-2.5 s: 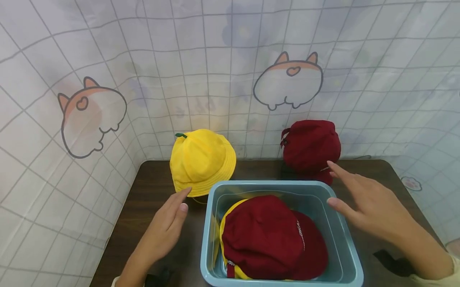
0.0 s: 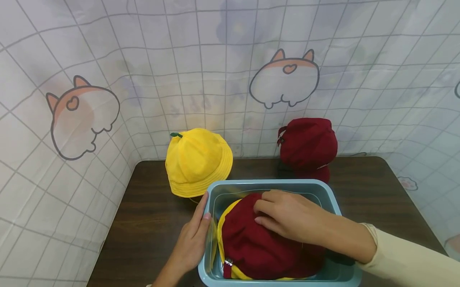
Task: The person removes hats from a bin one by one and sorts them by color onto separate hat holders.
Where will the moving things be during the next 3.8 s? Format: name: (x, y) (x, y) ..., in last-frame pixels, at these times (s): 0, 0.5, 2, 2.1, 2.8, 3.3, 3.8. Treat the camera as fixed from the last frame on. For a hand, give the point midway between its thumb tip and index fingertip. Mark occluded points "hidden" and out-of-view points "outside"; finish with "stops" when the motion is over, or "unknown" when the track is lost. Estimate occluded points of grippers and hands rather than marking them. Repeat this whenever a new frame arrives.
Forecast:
dark red baseball cap: (266, 240) (268, 236) (285, 188) (288, 182) (323, 136) (333, 117) (317, 113)
right hand: (255, 216) (263, 212) (303, 170) (308, 163) (346, 105) (356, 82) (333, 84)

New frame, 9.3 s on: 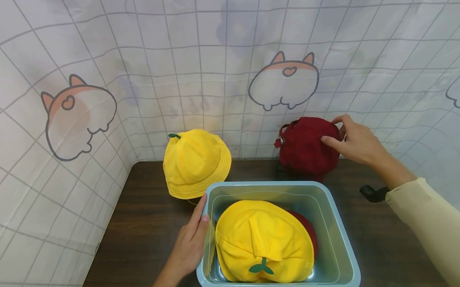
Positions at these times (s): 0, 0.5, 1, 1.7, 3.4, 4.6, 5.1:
left hand: (207, 202) (208, 201) (206, 194) (261, 130) (282, 136) (276, 139) (268, 142)
right hand: (323, 132) (325, 133) (339, 128) (356, 146) (317, 173) (337, 162) unknown

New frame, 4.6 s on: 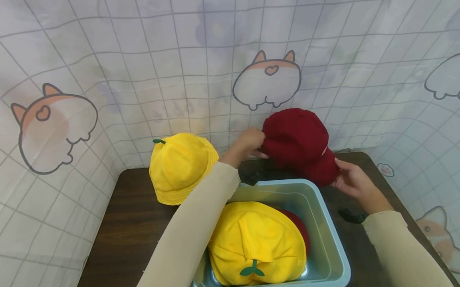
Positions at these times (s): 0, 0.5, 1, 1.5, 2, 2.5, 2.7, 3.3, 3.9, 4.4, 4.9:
yellow bucket hat with green sprout: (257, 243) (257, 243) (257, 243) (257, 243) (257, 243) (257, 243) (257, 243) (257, 243) (257, 243) (245, 244) (251, 244)
left hand: (263, 138) (256, 142) (257, 147) (258, 148) (240, 143) (201, 180) (197, 192) (196, 206) stops

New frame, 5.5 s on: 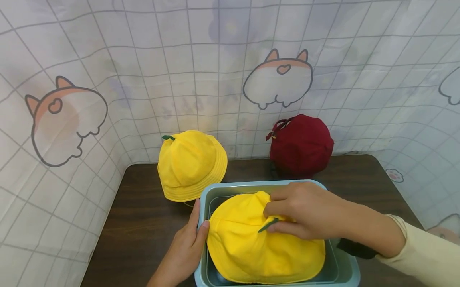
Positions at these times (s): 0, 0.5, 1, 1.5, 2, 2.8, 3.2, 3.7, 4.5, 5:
yellow bucket hat with green sprout: (264, 238) (268, 237) (263, 223) (247, 184) (221, 151) (181, 126) (173, 141) (179, 157) (184, 163) (185, 161)
left hand: (204, 206) (204, 206) (204, 206) (205, 205) (204, 205) (205, 206) (204, 206) (205, 205) (204, 205) (157, 180)
right hand: (266, 224) (270, 216) (272, 199) (254, 157) (226, 120) (185, 97) (172, 115) (175, 130) (180, 133) (214, 124)

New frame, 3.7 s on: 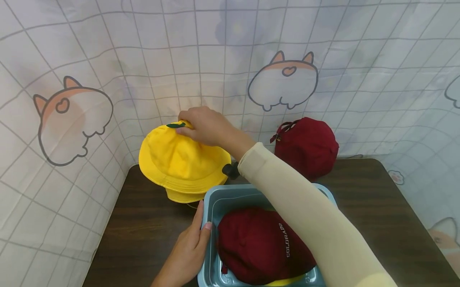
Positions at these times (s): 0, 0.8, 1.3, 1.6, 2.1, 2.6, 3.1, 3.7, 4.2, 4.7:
yellow bucket hat with green sprout: (184, 158) (189, 163) (190, 161) (190, 161) (190, 162) (192, 164) (193, 168) (194, 167) (196, 165) (198, 168)
left hand: (209, 206) (209, 206) (162, 181) (147, 167) (151, 169) (152, 177) (155, 179) (156, 161) (163, 159) (167, 167)
right hand: (180, 131) (185, 134) (219, 125) (227, 137) (232, 161) (235, 164) (236, 169) (234, 174) (233, 176) (237, 173)

